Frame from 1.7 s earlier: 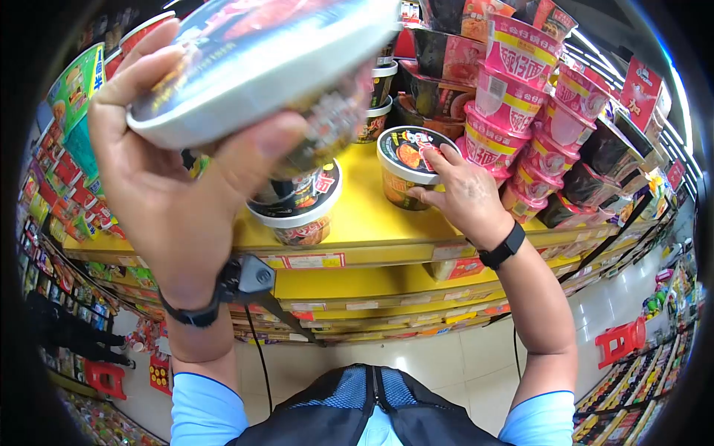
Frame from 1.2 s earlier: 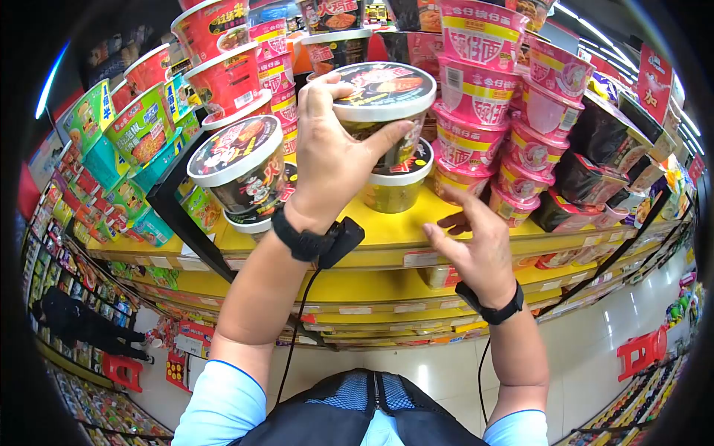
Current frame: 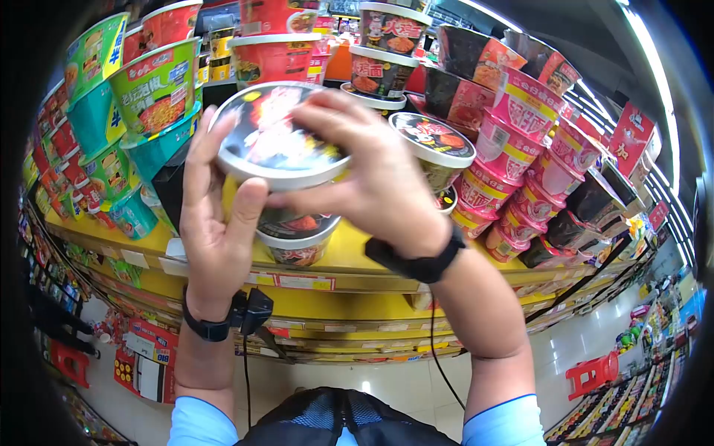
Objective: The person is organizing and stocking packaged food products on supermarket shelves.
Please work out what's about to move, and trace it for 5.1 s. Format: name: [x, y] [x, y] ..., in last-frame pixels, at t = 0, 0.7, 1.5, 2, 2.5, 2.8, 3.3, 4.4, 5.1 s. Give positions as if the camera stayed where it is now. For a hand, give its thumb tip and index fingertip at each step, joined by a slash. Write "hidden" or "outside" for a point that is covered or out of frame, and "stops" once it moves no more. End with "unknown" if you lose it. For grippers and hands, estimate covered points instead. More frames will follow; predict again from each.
black spicy noodle bowl with white rim: [435, 151] [435, 151] [435, 151] [435, 151] [428, 166] [435, 171] [430, 168] stops
black spicy noodle bowl with white rim: [444, 203] [444, 203] [444, 203] [444, 203] [422, 215] [418, 220] [413, 217] [413, 206] [413, 206]
black spicy noodle bowl with white rim: [284, 143] [448, 107] [442, 110] stops
black spicy noodle bowl with white rim: [296, 234] [297, 215] [479, 49] [468, 52] [463, 45] stops
left hand: [263, 183]/[225, 117] [288, 250]/[288, 220] [493, 37]/[490, 15] [494, 42]/[483, 21] [415, 186]/[391, 144] [434, 201]/[408, 162] [426, 201]/[394, 156] [290, 238]/[271, 192] [285, 236]/[271, 192]
right hand: [289, 202]/[306, 112] [443, 112]/[494, 77] [485, 195]/[504, 162] [483, 240]/[500, 211] [444, 224]/[463, 190] [443, 219]/[459, 186] [440, 220]/[455, 187] outside outside

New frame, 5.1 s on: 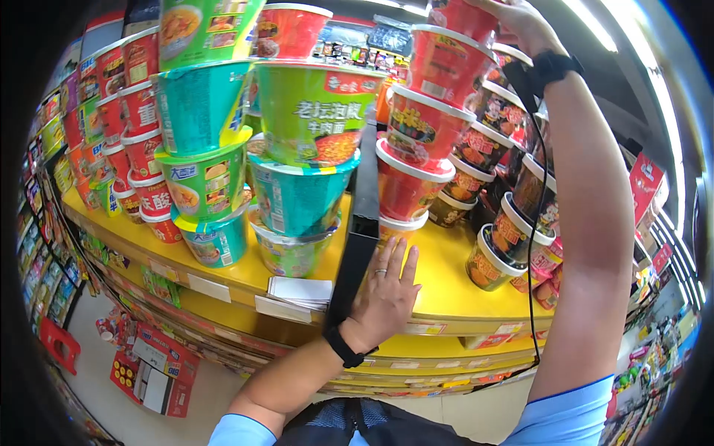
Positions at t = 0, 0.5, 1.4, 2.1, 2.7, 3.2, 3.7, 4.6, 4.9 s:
red rice noodle bowl with white rim: [463, 17] [490, 106] [497, 278] [484, 279] [493, 273] [498, 282] [498, 282] [477, 289] [470, 288]
red rice noodle bowl with white rim: [446, 67] [446, 67] [446, 67] [446, 67] [446, 67] [450, 68] [518, 222] [495, 233] [491, 232]
left hand: [417, 288]/[413, 249] [417, 288]/[415, 249] [480, 318]/[478, 258] [461, 303]/[456, 244] [507, 203]/[505, 156] [478, 51]/[462, 41] [523, 226]/[534, 210] [499, 266]/[477, 193] [493, 270]/[464, 204]
right hand: outside [571, 43]/[573, 24] [502, 314]/[522, 268] [490, 302]/[504, 266] [489, 293]/[495, 268] [496, 303]/[513, 268] [512, 309]/[529, 276] [494, 293]/[516, 247] [491, 302]/[514, 252]

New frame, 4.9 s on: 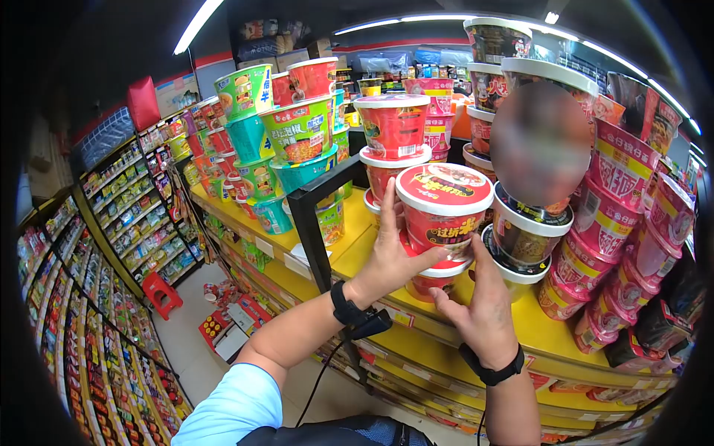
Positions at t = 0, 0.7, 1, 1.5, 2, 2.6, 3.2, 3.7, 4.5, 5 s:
red rice noodle bowl with white rim: [443, 212] [442, 211] [442, 211] [440, 206] [430, 201] [421, 59] [317, 29] [309, 43] stops
left hand: [445, 255]/[391, 179] [361, 165]/[366, 142] [378, 338]/[385, 320] [288, 300]/[292, 293] [271, 276]/[273, 271] [253, 253]/[259, 252] [234, 260]/[243, 260] [236, 272]/[243, 276] [240, 269]/[250, 274] [290, 326]/[302, 321]
right hand: [438, 293]/[480, 238] [480, 332]/[512, 288] [475, 233]/[495, 177] [441, 244]/[467, 192] [407, 226]/[467, 182] [410, 53]/[468, 46] [303, 22]/[328, 15] [291, 37]/[317, 29] [370, 49]/[396, 40] [375, 123]/[400, 97]

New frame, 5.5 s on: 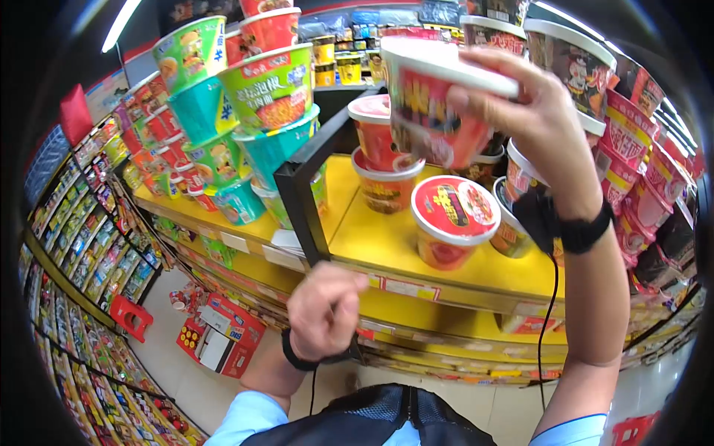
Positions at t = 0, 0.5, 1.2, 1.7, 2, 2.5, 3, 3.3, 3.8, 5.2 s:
red rice noodle bowl with white rim: [444, 106] [464, 173] stops
red rice noodle bowl with white rim: [379, 132] [403, 120] [421, 45] [487, 109] [480, 102] stops
red and orange noodle bowl with white rim: [386, 183] [386, 183] [386, 183] [386, 183] [386, 183] [380, 181] [376, 187] [376, 187] [374, 185] [478, 8]
left hand: [348, 290]/[354, 281] [398, 127]/[391, 91] [417, 45]/[409, 26] [476, 78]/[482, 54] [386, 167]/[375, 138] [375, 178]/[379, 164] [413, 234]/[408, 189] [443, 245]/[408, 185] [385, 203]/[376, 167] [509, 37]/[426, 8]
right hand: [451, 105]/[460, 63] [479, 188]/[498, 145] [551, 299]/[565, 277] [530, 313]/[541, 293] [523, 320]/[532, 302] [500, 328]/[508, 309] [474, 287]/[492, 256] [467, 266]/[487, 234] [470, 278]/[486, 242] outside

